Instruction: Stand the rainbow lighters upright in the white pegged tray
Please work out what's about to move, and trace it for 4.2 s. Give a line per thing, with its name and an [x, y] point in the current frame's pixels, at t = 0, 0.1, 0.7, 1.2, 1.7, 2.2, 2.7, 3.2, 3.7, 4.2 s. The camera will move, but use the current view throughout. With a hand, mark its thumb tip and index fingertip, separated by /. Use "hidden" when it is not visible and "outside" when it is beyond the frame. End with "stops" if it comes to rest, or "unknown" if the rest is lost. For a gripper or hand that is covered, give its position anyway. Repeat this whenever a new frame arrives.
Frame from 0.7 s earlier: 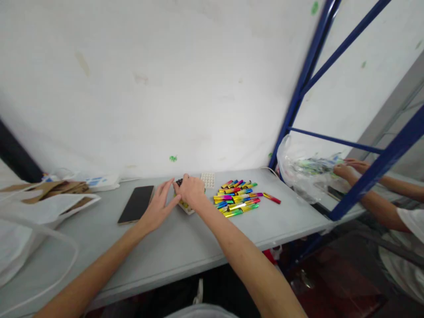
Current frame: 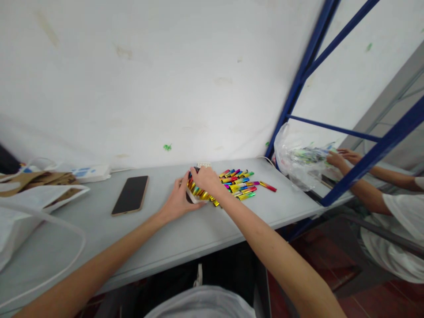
white pegged tray: [193, 196] [195, 195] [202, 187] stops
bunch of rainbow lighters: [199, 188] [203, 192] [215, 189] [220, 190] [222, 191] [224, 197] [220, 197] [221, 201] [221, 196] [225, 202]
left hand: [204, 203]/[189, 171] [203, 202]/[193, 170] [205, 200]/[203, 171] [205, 201]/[202, 171] [205, 201]/[202, 170] [206, 200]/[202, 171] [202, 202]/[199, 172] [204, 202]/[202, 173] [203, 203]/[204, 176] [206, 203]/[205, 178]
right hand: [190, 170]/[197, 175] [193, 169]/[198, 169] [205, 175]/[204, 177] [222, 171]/[221, 178] [224, 172]/[221, 178] [206, 180]/[206, 182] [212, 178]/[213, 180] [206, 180]/[205, 182] [210, 181]/[209, 183] [203, 186]/[201, 184]

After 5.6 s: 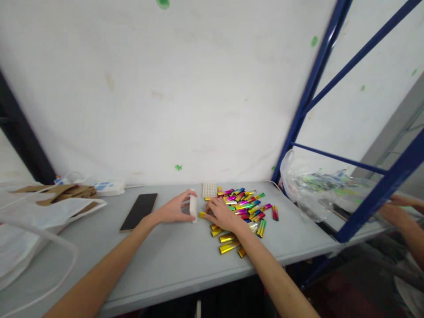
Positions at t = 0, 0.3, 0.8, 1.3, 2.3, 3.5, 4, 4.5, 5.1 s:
white pegged tray: [193, 207] [183, 193] stops
white pegged tray: [209, 190] [209, 190] [209, 190] [201, 190] [179, 214] [207, 208] stops
silver and gold lighter: hidden hidden hidden hidden hidden [250, 189] [245, 184] [225, 181] [220, 191]
left hand: [194, 220]/[197, 199] [180, 200]/[179, 191] [200, 198]/[203, 197] [206, 197]/[197, 195] [166, 218]/[162, 207] [201, 219]/[206, 207] [197, 220]/[197, 205] stops
right hand: [203, 217]/[207, 214] [209, 213]/[210, 212] [221, 199]/[220, 200] [212, 207]/[211, 200] [223, 194]/[220, 193] [253, 192]/[248, 190] [247, 183]/[248, 186] [223, 174]/[221, 176] [220, 181]/[221, 194]

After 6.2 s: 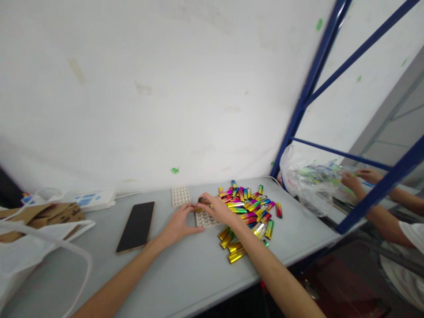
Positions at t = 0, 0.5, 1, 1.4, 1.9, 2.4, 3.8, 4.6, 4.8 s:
blue and gold lighter: hidden hidden hidden hidden hidden [246, 188] [227, 192] [221, 196] [214, 199]
right hand: [197, 206]/[197, 202] [196, 211]/[196, 204] [209, 188]/[208, 179] [231, 176]/[228, 171] [253, 193]/[249, 190] [245, 184]/[243, 182] [220, 189]/[225, 197] [213, 192]/[218, 199] [208, 198]/[213, 204]

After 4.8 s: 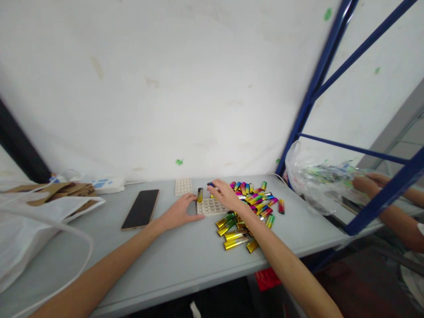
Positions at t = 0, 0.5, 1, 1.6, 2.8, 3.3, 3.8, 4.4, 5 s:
blue and gold lighter: [213, 188] [206, 194] [201, 197] stops
magenta and gold lighter: hidden hidden hidden hidden [224, 184] [222, 190] [207, 197] [202, 202] [200, 201]
right hand: [208, 187]/[212, 193] [203, 196]/[207, 199] [198, 200]/[203, 197] [226, 187]/[224, 189] [223, 170]/[220, 184] [219, 176]/[221, 191] [201, 199]/[209, 201] [198, 202]/[205, 199] [220, 187]/[219, 188]

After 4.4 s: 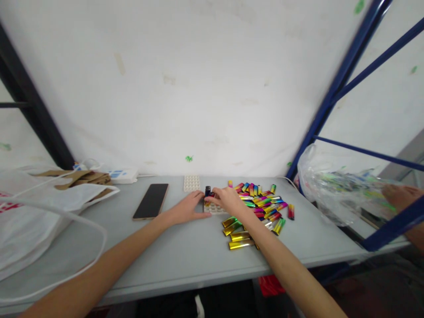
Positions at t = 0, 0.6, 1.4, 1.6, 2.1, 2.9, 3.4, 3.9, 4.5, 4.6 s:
red and gold lighter: hidden hidden [237, 180] [234, 181] [235, 186] [220, 193] [209, 202] stops
right hand: [205, 199]/[212, 197] [228, 187]/[227, 187] [232, 179]/[233, 180] [230, 177]/[234, 185] [232, 173]/[233, 189] [215, 189]/[216, 193] [209, 200]/[211, 202] [216, 190]/[221, 198] [229, 189]/[229, 189] [230, 189]/[230, 187]

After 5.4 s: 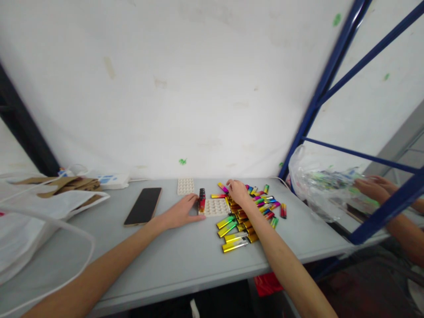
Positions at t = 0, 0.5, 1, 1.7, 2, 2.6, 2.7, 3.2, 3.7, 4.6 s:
magenta and gold lighter: [223, 188] [221, 188] [216, 190] [227, 181] [227, 187] [218, 189] [219, 188] [204, 207] stops
right hand: [230, 187]/[227, 185] [221, 190]/[222, 189] [223, 191]/[221, 189] [227, 174]/[226, 178] [225, 172]/[225, 188] [217, 180]/[212, 185] [215, 185]/[214, 186] [199, 206]/[201, 204] [199, 208]/[201, 206] [231, 192]/[227, 192]

